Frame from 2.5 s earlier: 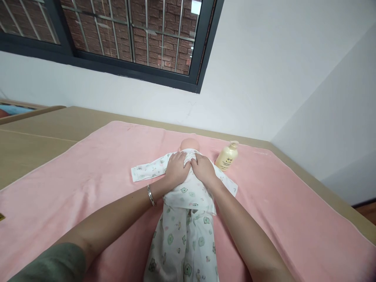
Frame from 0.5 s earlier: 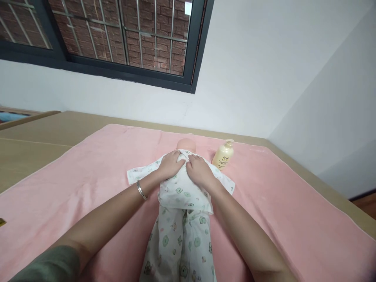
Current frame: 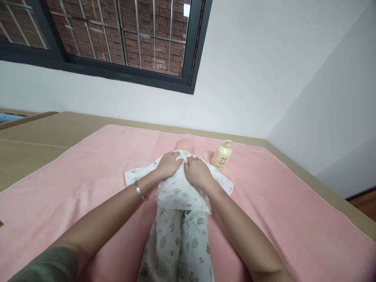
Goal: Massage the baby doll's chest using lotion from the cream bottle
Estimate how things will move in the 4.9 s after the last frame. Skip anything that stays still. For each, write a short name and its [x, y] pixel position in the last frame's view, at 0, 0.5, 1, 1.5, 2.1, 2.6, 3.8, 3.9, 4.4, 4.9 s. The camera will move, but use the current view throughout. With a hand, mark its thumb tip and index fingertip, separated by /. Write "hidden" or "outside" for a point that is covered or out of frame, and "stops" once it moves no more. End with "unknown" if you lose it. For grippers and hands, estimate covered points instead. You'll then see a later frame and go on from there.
left hand: [180, 157]/[181, 155] [183, 163]/[183, 156] [183, 165]/[183, 161] [181, 160]/[181, 155] [181, 158]/[180, 157] [180, 159]/[181, 158] [180, 161]/[179, 155] [179, 161]/[178, 155] [179, 160]/[178, 155] [184, 164]/[187, 159]
right hand: [186, 161]/[186, 161] [188, 158]/[188, 158] [190, 157]/[189, 158] [190, 157]/[188, 160] [187, 164]/[187, 166] [187, 162]/[187, 165] [189, 157]/[188, 148] [186, 159]/[185, 152] [187, 158]/[187, 150] [214, 143]/[210, 133]

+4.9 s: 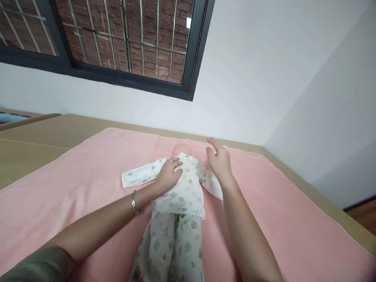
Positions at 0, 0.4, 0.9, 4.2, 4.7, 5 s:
left hand: [180, 168]/[184, 164] [201, 143]/[211, 147] [201, 141]/[210, 147] unknown
right hand: [209, 149]/[205, 139] [232, 150]/[231, 137] [221, 152]/[219, 147] unknown

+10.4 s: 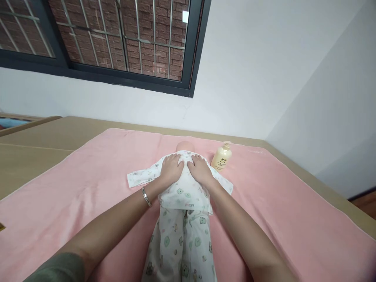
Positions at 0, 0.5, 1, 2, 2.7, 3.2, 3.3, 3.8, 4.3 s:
right hand: [189, 161]/[189, 157] [189, 161]/[190, 155] [188, 161]/[189, 155] [188, 162]/[186, 159] [191, 160]/[187, 157] [187, 163]/[185, 155] [188, 162]/[187, 153] [189, 160]/[189, 148] [184, 164]/[187, 156]

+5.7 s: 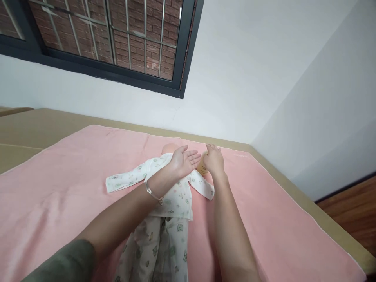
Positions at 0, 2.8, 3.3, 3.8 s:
left hand: [188, 145]/[196, 151] [161, 154]/[175, 149] unknown
right hand: [209, 153]/[205, 145] [134, 182]/[153, 140] [128, 219]/[144, 177] [152, 179]/[154, 159]

